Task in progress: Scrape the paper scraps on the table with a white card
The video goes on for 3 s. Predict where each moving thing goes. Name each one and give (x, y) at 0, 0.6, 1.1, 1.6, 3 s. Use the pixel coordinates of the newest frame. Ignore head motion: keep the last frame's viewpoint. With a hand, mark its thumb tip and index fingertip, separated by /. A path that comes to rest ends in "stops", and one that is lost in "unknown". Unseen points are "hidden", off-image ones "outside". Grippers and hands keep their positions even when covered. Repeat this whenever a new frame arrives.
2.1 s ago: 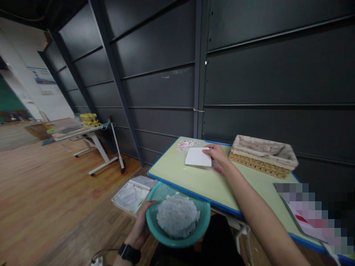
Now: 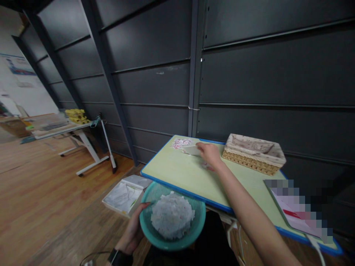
white card: (192, 150) (191, 150) (192, 150) (186, 152) (182, 153)
right hand: (200, 149)/(196, 146) (201, 151)/(195, 148) (201, 151)/(196, 148) (192, 156)/(184, 153) (189, 151)/(186, 148)

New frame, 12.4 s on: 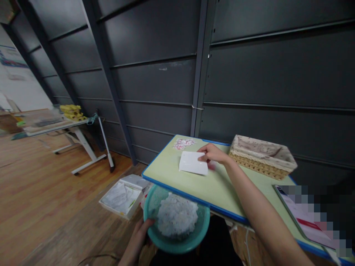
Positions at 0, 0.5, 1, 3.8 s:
white card: (194, 163) (192, 168) (192, 171) (188, 145)
right hand: (202, 160)/(198, 160) (201, 168)/(199, 164) (200, 171)/(200, 166) (195, 142)/(191, 140)

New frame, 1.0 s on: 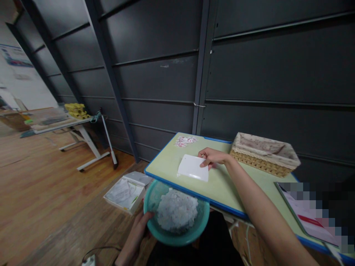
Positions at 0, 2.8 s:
white card: (193, 168) (190, 142)
teal plastic basin of paper scraps: (176, 211) (181, 217)
right hand: (202, 168)/(201, 163) (196, 140)/(193, 137)

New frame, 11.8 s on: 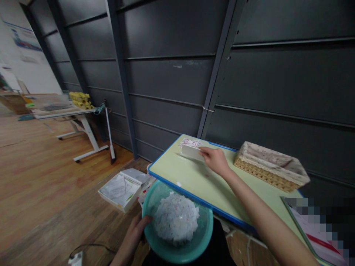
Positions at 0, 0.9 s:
right hand: (201, 154)/(197, 151) (205, 158)/(200, 157)

